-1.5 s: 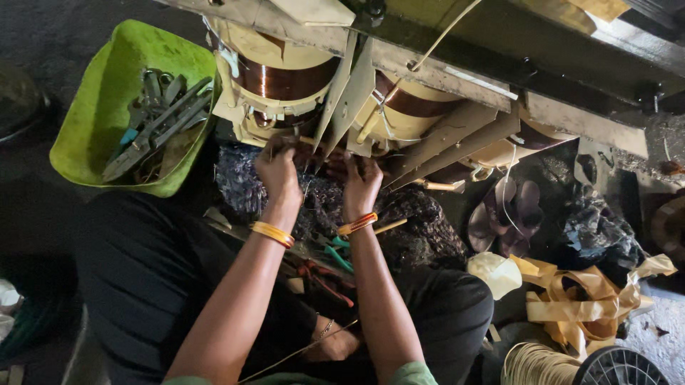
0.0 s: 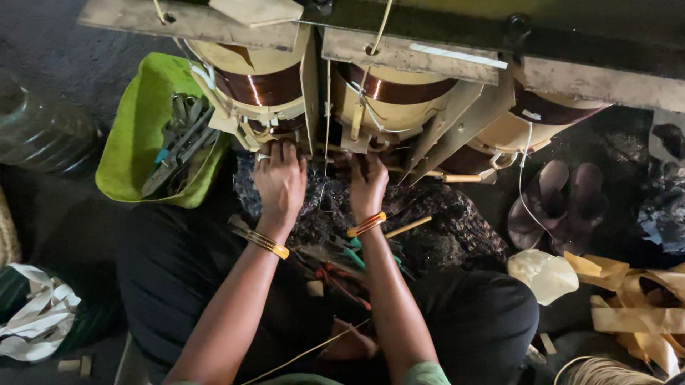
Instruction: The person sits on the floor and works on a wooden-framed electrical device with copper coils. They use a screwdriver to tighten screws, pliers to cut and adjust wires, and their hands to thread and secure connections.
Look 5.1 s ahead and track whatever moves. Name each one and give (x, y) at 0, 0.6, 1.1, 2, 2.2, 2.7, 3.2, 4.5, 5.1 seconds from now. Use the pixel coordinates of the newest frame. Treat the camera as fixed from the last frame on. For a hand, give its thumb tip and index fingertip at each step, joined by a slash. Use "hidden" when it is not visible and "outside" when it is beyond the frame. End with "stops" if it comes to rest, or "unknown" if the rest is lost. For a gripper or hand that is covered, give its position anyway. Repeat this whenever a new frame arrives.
left hand: (302, 157)/(288, 145) (290, 149)/(284, 137) (299, 151)/(288, 144) (298, 151)/(284, 148) (290, 150)/(282, 151) (295, 156)/(284, 144) (284, 146)/(278, 146) (278, 144)/(284, 139) (295, 157)/(280, 148)
right hand: (351, 158)/(355, 153) (348, 155)/(346, 152) (349, 160)/(353, 152) (348, 155)/(354, 150) (348, 155)/(354, 149) (343, 157)/(350, 151) (343, 156)/(351, 151) (337, 154)/(340, 151) (342, 161)/(347, 151)

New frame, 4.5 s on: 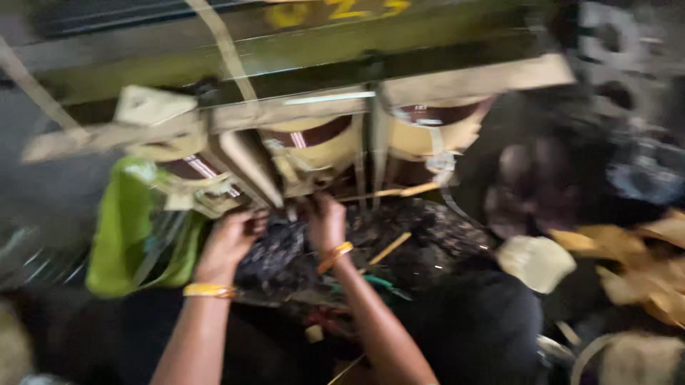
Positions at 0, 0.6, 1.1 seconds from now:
left hand: (249, 206)/(254, 199) (264, 214)/(249, 209) (251, 212)/(256, 211)

